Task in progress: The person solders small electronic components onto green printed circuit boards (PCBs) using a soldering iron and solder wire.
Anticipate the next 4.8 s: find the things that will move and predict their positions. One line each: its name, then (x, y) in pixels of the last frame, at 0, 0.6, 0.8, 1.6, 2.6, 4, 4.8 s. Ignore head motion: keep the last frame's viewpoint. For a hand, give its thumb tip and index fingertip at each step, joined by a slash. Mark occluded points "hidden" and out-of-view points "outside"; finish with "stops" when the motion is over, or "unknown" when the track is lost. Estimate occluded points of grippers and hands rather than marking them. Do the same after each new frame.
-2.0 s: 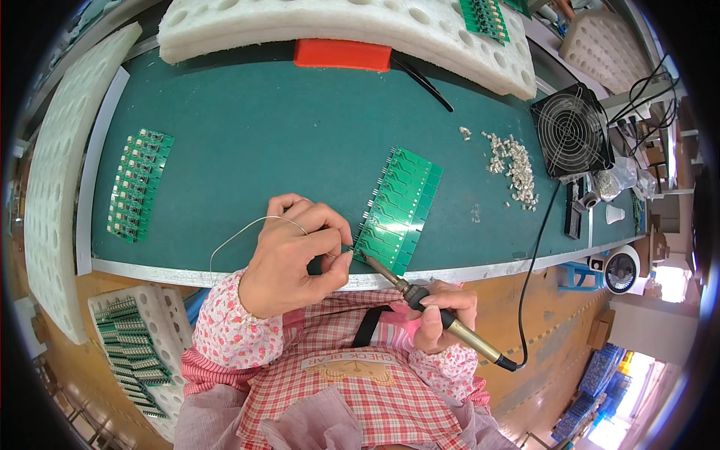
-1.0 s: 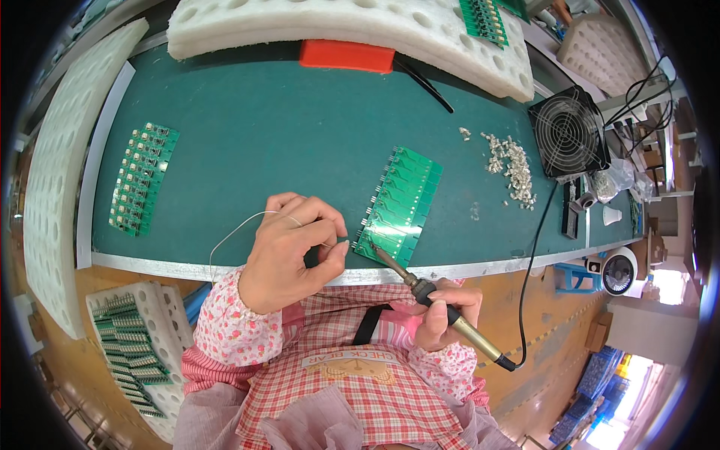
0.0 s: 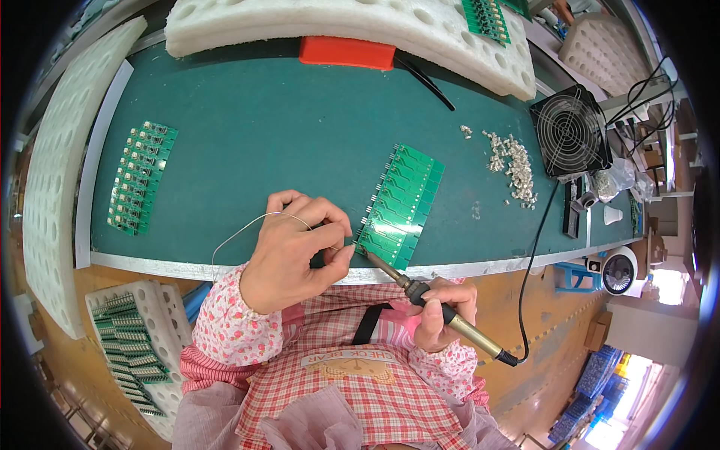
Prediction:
soldering iron: (439, 310) (439, 314) (435, 313) (422, 324) (495, 277) (448, 247) (485, 230)
solder wire: (272, 213) (272, 213) (273, 213) (273, 212) (281, 210) (353, 268) (309, 123)
green circuit board panel: (401, 206) (401, 206) (401, 206) (401, 206) (401, 206) (393, 202) (423, 144)
left hand: (343, 252)/(330, 255) (344, 254)/(329, 256) (342, 255)/(324, 260) (345, 252)/(331, 254) (341, 237)/(326, 243) (407, 273)/(394, 274) (374, 140)/(370, 142)
right hand: (425, 298)/(432, 292) (427, 304)/(433, 298) (421, 304)/(430, 298) (404, 313)/(421, 307) (489, 261)/(497, 253) (423, 271)/(436, 255) (467, 223)/(472, 220)

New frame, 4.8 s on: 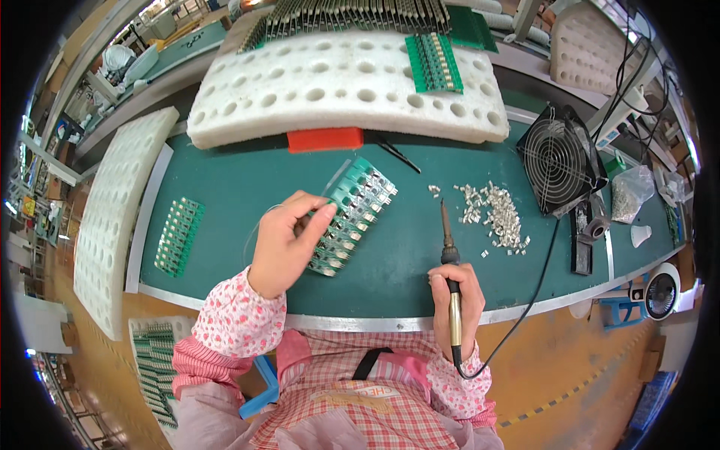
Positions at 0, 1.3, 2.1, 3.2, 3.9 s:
soldering iron: (453, 283) (457, 281) (477, 265) (479, 256) (483, 264)
solder wire: (281, 207) (297, 209) hidden hidden (204, 280)
green circuit board panel: (348, 216) (344, 210) (150, 382) (186, 388) (176, 400)
left hand: (332, 215)/(332, 216) (320, 210)/(329, 208) (146, 389)/(150, 388) (186, 400)/(191, 406) (230, 269)/(226, 268)
right hand: (435, 278)/(438, 274) (443, 273)/(438, 267) (462, 252)/(454, 240) (468, 244)/(462, 233) (469, 246)/(463, 239)

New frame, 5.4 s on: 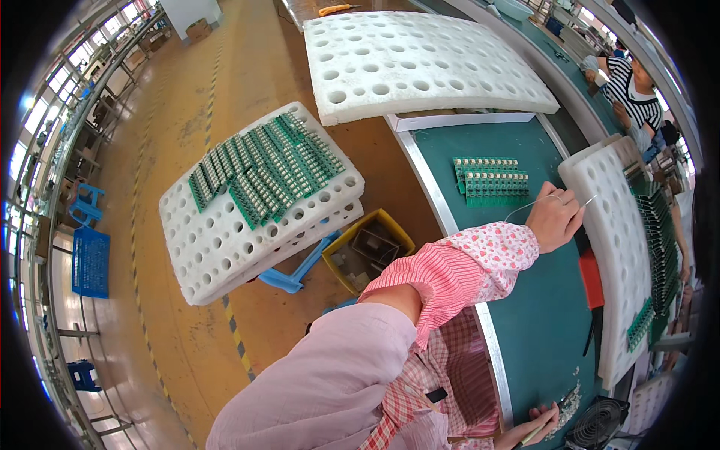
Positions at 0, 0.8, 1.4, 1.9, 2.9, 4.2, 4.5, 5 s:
soldering iron: (544, 423) (545, 419) (545, 420) (546, 419) (546, 418) (536, 426) (534, 420) (531, 413)
green circuit board panel: (496, 189) (496, 189) (496, 189) (496, 189) (496, 189) (496, 189) (496, 189) (484, 171)
left hand: (580, 211)/(572, 216) (578, 208)/(570, 214) (579, 210)/(571, 215) (579, 211)/(571, 217) (579, 212)/(570, 216) (575, 218)/(567, 223) (575, 210)/(561, 217) (480, 165)/(471, 133)

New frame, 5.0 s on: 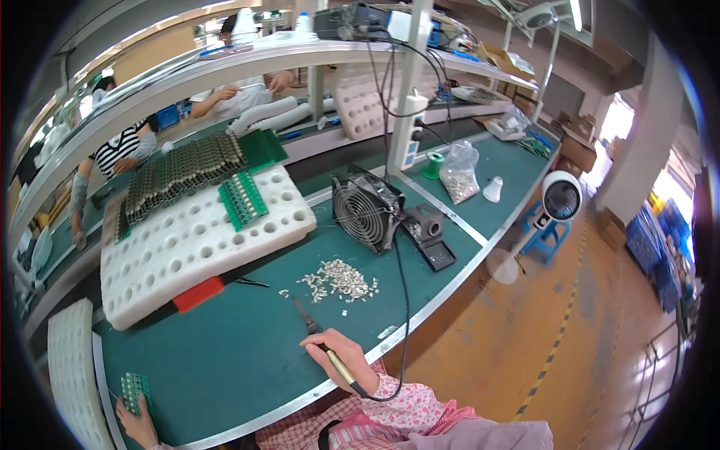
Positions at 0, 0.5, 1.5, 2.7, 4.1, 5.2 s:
soldering iron: (324, 346) (459, 276) (429, 232) stops
solder wire: hidden hidden (238, 363) hidden (228, 335) (212, 329)
green circuit board panel: (138, 393) (144, 387) (284, 376) (233, 336) (256, 355) (242, 359)
small metal connector: hidden hidden hidden hidden (259, 317) (251, 330)
left hand: (134, 395)/(116, 396) (152, 391)/(130, 384) (276, 389)/(268, 365) (238, 344)/(237, 323) (262, 348)/(256, 327) (247, 337)/(235, 327)
right hand: (310, 348)/(307, 341) (457, 262)/(455, 259) (330, 355)/(319, 332) (287, 291)/(286, 283) (264, 317)/(260, 303) (258, 331)/(254, 324)

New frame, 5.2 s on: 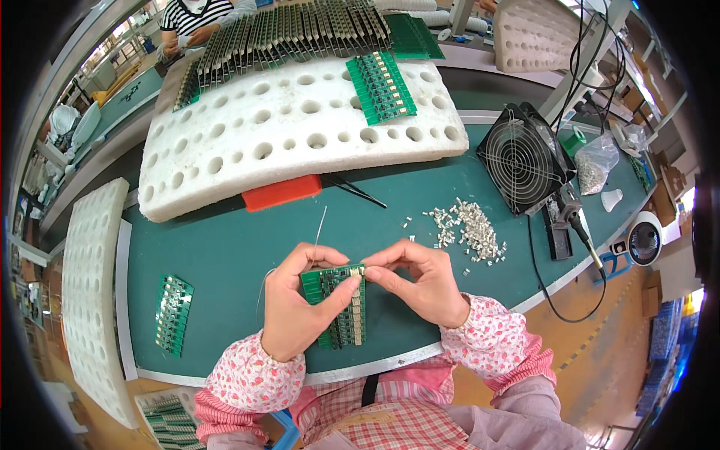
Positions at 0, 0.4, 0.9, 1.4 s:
green circuit board panel: (336, 306) (341, 308) (341, 291) (314, 275)
small metal connector: (361, 271) (363, 278) (357, 239) (306, 221)
left hand: (355, 281)/(342, 263) (360, 284)/(349, 275) (354, 288)/(348, 266) (337, 270)/(326, 224)
right hand: (372, 275)/(367, 263) (374, 282)/(372, 272) (402, 226)/(403, 217) (400, 229)/(401, 221)

